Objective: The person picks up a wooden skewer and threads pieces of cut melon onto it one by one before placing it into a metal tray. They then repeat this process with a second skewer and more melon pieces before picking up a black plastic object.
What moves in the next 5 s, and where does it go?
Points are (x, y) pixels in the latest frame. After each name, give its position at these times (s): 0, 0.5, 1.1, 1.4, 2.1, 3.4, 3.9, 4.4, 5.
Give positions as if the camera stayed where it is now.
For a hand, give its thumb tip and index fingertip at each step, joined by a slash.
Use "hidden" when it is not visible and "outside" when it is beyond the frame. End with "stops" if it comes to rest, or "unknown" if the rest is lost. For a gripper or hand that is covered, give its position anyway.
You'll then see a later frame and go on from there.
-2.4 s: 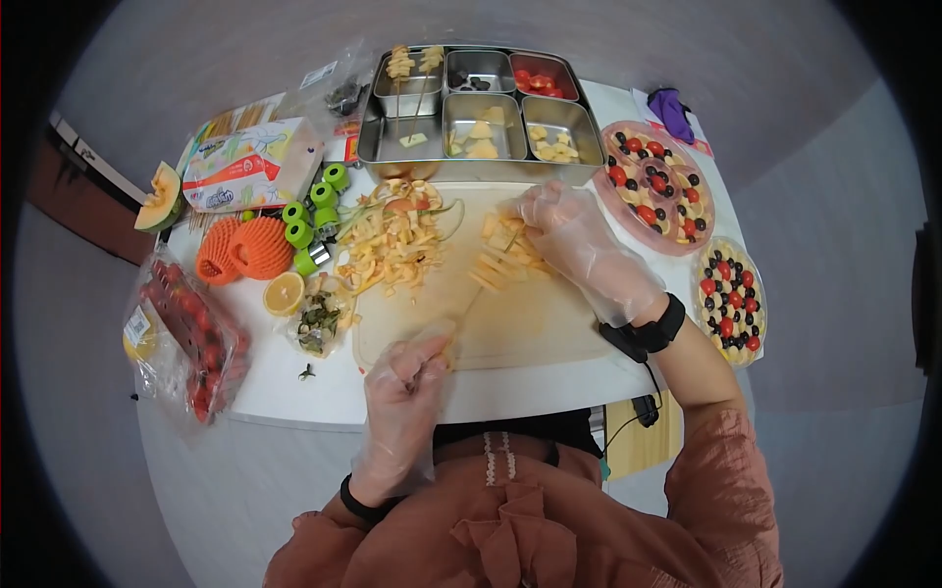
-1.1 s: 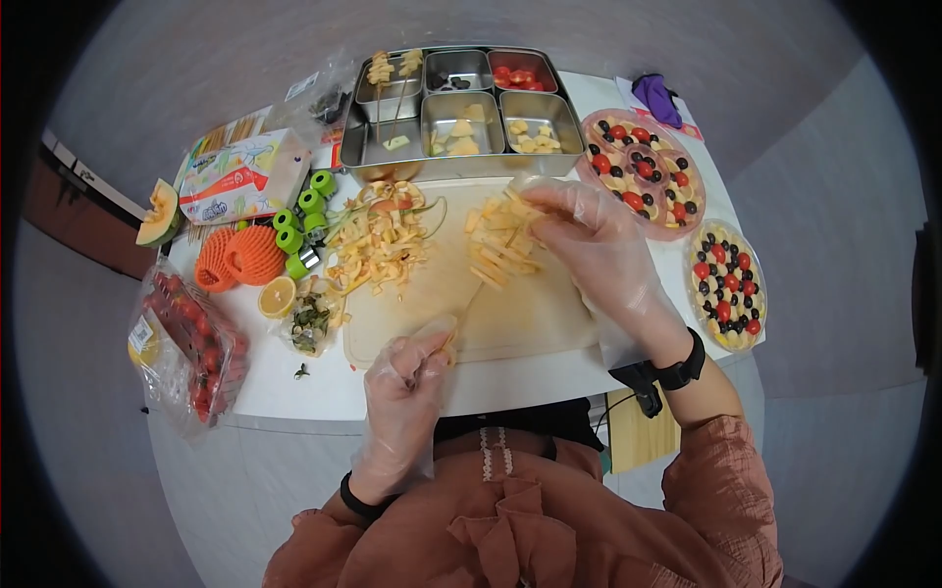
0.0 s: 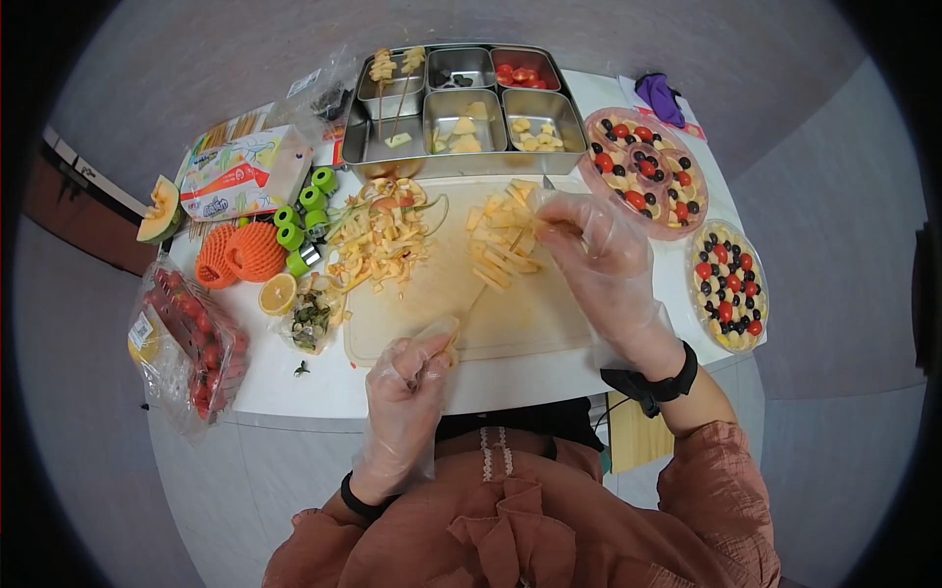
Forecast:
wooden skewer: (474, 303) (479, 302) (478, 303) (479, 304) (478, 302) (431, 284) (435, 284) (464, 295) (472, 297)
cut melon piece: (537, 216) (538, 218) (532, 226) (532, 231) (519, 248) (455, 233) (461, 237) (491, 251) (501, 252)
cut melon piece: hidden hidden hidden hidden hidden (504, 202) (507, 202) (518, 203) (530, 208)
left hand: (438, 358)/(444, 340) (441, 360)/(446, 341) (438, 359)/(443, 342) (437, 358)/(443, 344) (436, 357)/(443, 339) (404, 349)/(406, 331) (407, 353)/(409, 333) (425, 355)/(431, 338) (432, 358)/(437, 339)
right hand: (548, 233)/(549, 215) (553, 240)/(553, 227) (554, 250)/(549, 236) (554, 253)/(552, 241) (541, 269)/(538, 256) (524, 224)/(516, 220) (525, 214)/(517, 208) (540, 213)/(530, 193) (555, 224)/(545, 204)

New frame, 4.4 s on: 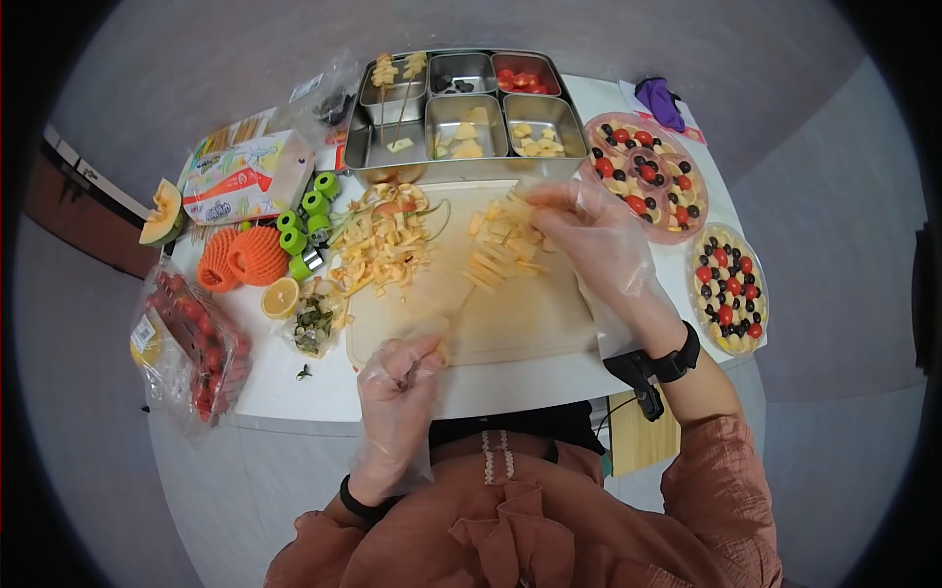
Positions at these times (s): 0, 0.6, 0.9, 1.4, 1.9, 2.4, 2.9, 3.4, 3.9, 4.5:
wooden skewer: (467, 300) (474, 302) (475, 302) (475, 303) (475, 304) (479, 304) (480, 307) (478, 305) (442, 287) (448, 292)
cut melon piece: (520, 209) (532, 213) (533, 215) (531, 218) (529, 219) (528, 224) (525, 234) (516, 245) (463, 233) (479, 238)
cut melon piece: hidden hidden hidden hidden hidden hidden hidden hidden (551, 208) (530, 211)
right hand: (542, 218)/(531, 198) (556, 230)/(546, 209) (555, 234)/(546, 211) (552, 239)/(544, 216) (548, 247)/(541, 228) (550, 250)/(541, 235) (552, 252)/(541, 242) (555, 254)/(540, 235) (573, 229)/(556, 216) (555, 235)/(540, 219)

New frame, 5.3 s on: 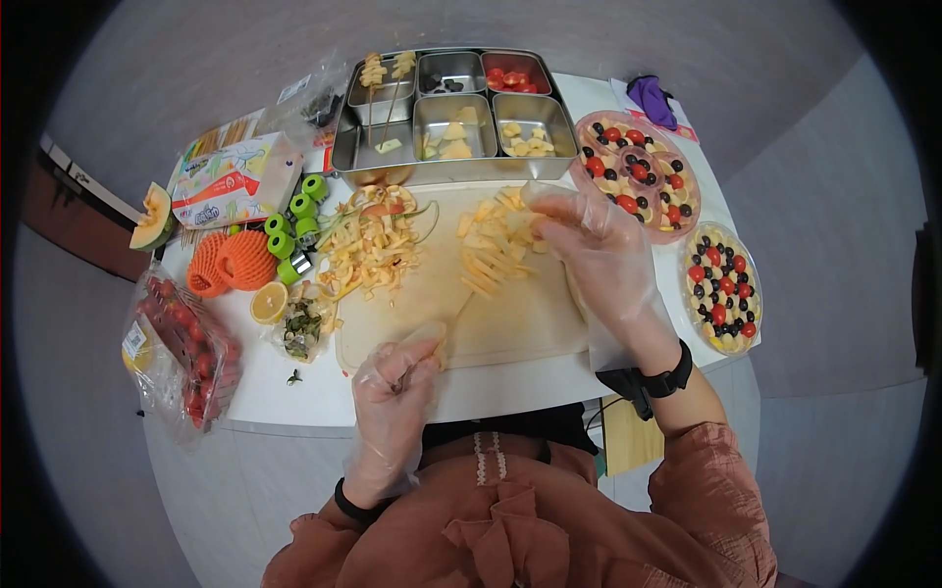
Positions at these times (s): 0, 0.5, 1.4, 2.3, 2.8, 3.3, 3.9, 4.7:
wooden skewer: (465, 304) (467, 307) (472, 309) (462, 303) (442, 297) stops
cut melon piece: (524, 220) (526, 223) (519, 242) (502, 244) (477, 235) (474, 242) (477, 247) (480, 246)
cut melon piece: hidden hidden hidden hidden (537, 221) (516, 216) stops
right hand: (542, 229)/(536, 201) (544, 231)/(539, 206) (542, 249)/(539, 231) (548, 249)/(542, 233) (564, 235)/(541, 216) (543, 237)/(519, 215) (538, 242)/(534, 237) (531, 242)/(527, 233)

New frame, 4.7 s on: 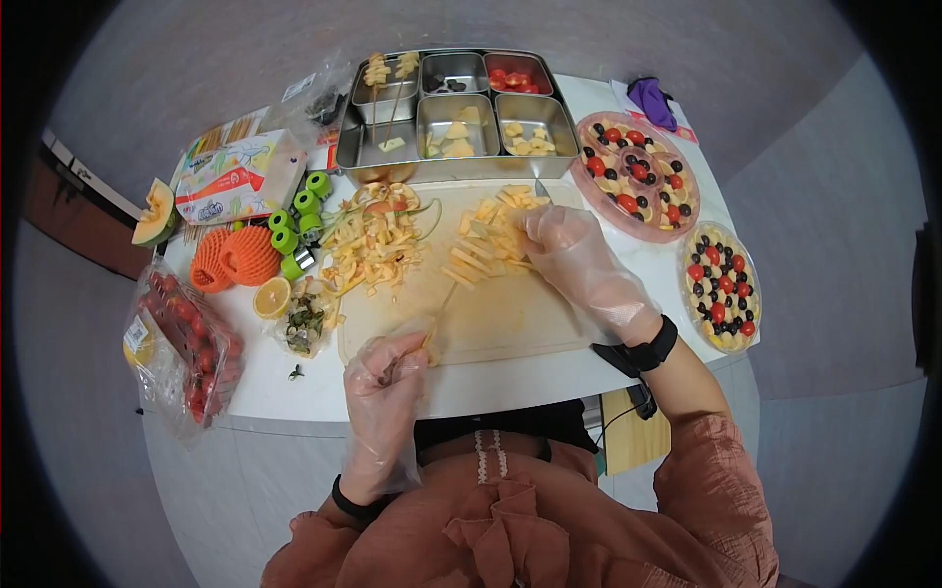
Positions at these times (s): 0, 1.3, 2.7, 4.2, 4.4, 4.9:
wooden skewer: (449, 297) (466, 304) (465, 305) (466, 304) (460, 299) (417, 290)
cut melon piece: (520, 220) (523, 220) (513, 223) (509, 231) (496, 225) (428, 198)
left hand: (420, 360)/(422, 340) (428, 361)/(434, 344) (428, 365)/(433, 344) (431, 363)/(434, 343) (430, 359)/(431, 341) (405, 346)/(414, 332)
right hand: (532, 239)/(528, 230) (541, 233)/(537, 212) (534, 249)/(529, 233) (537, 253)/(523, 236) (546, 251)/(530, 233) (565, 251)/(558, 237)

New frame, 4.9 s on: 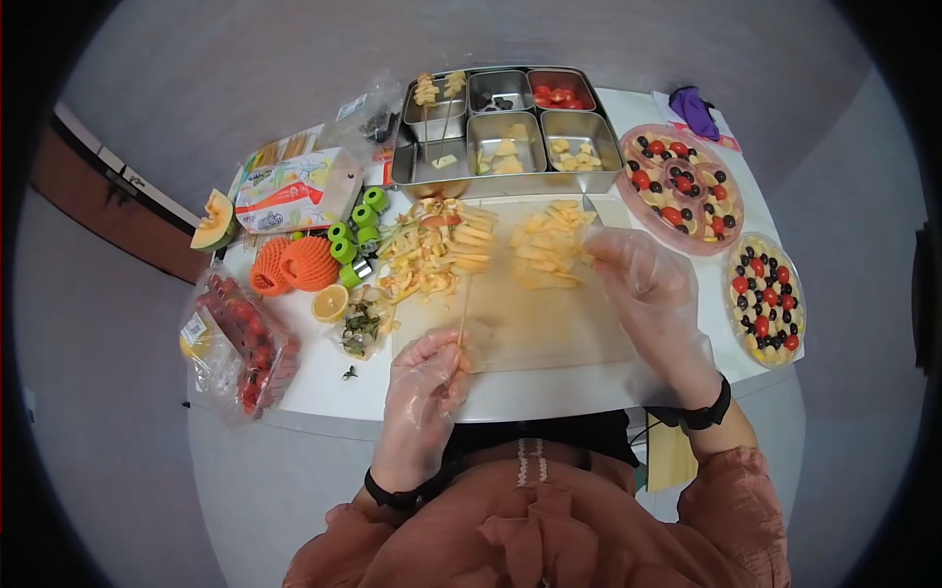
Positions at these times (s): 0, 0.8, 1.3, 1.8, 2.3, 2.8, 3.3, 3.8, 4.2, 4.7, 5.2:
wooden skewer: (467, 298) (465, 297) (490, 298) (474, 303) (477, 306) (473, 307) (475, 308) (481, 308) stops
cut melon piece: (477, 213) (445, 186) (464, 184) (438, 195) (440, 196) (437, 197) (439, 200) (448, 199) (453, 205) (455, 202) (467, 196)
left hand: (454, 350)/(463, 337) (461, 330)/(470, 310) (478, 313)/(485, 292) (454, 265)/(458, 255) (459, 272)/(456, 269) (446, 266)/(447, 259) (447, 265)/(456, 264) (442, 269)/(467, 255) (444, 270)/(479, 250) (457, 276)/(475, 270) (475, 280)/(478, 285)
right hand: (605, 263)/(597, 249) (515, 394)/(502, 376) (502, 394)/(493, 393) (502, 402)/(493, 405) (504, 403)/(492, 402) (503, 402)/(498, 411) (505, 403)/(496, 406) (506, 402)/(496, 405) (505, 406)/(496, 409) (509, 407)/(506, 421) (506, 407)/(498, 413)

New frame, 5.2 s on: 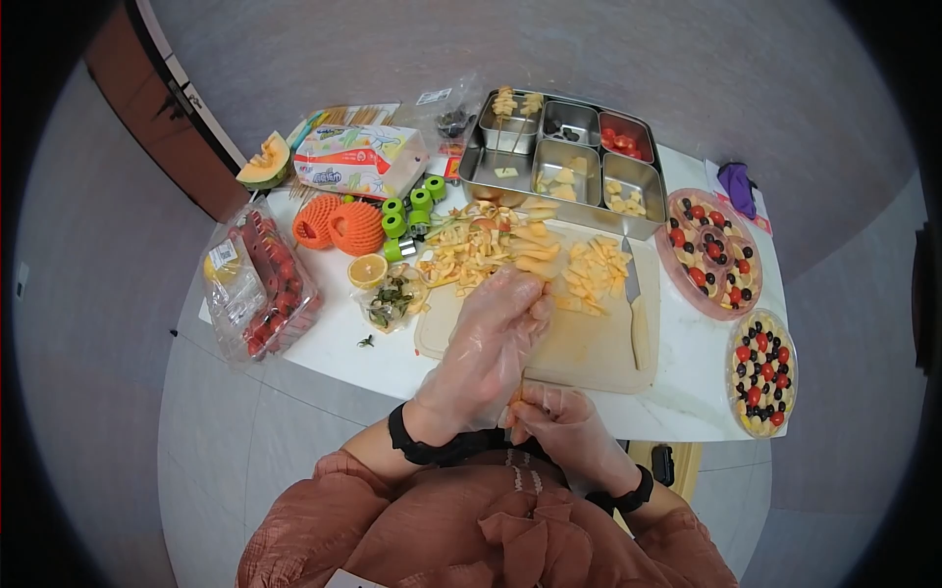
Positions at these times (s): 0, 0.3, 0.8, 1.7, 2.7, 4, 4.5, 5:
wooden skewer: (528, 310) (528, 311) (523, 313) (560, 240) (531, 138) (517, 131) stops
cut melon piece: (537, 206) (536, 208) (528, 212) (549, 127) (490, 72) hidden hidden hidden
left hand: (531, 279)/(531, 285) (531, 282)/(526, 283) (524, 285)/(527, 268) (459, 268)/(478, 252) (373, 307)/(382, 302) (309, 290)/(319, 283) (248, 159)/(249, 155) (290, 184)/(291, 175)
right hand: (515, 408)/(505, 412) (517, 408)/(511, 423) (519, 410)/(510, 425) (535, 332)/(522, 341) (507, 147)/(503, 160) (522, 170)/(529, 188) (577, 354)/(563, 351) (577, 349)/(566, 342)

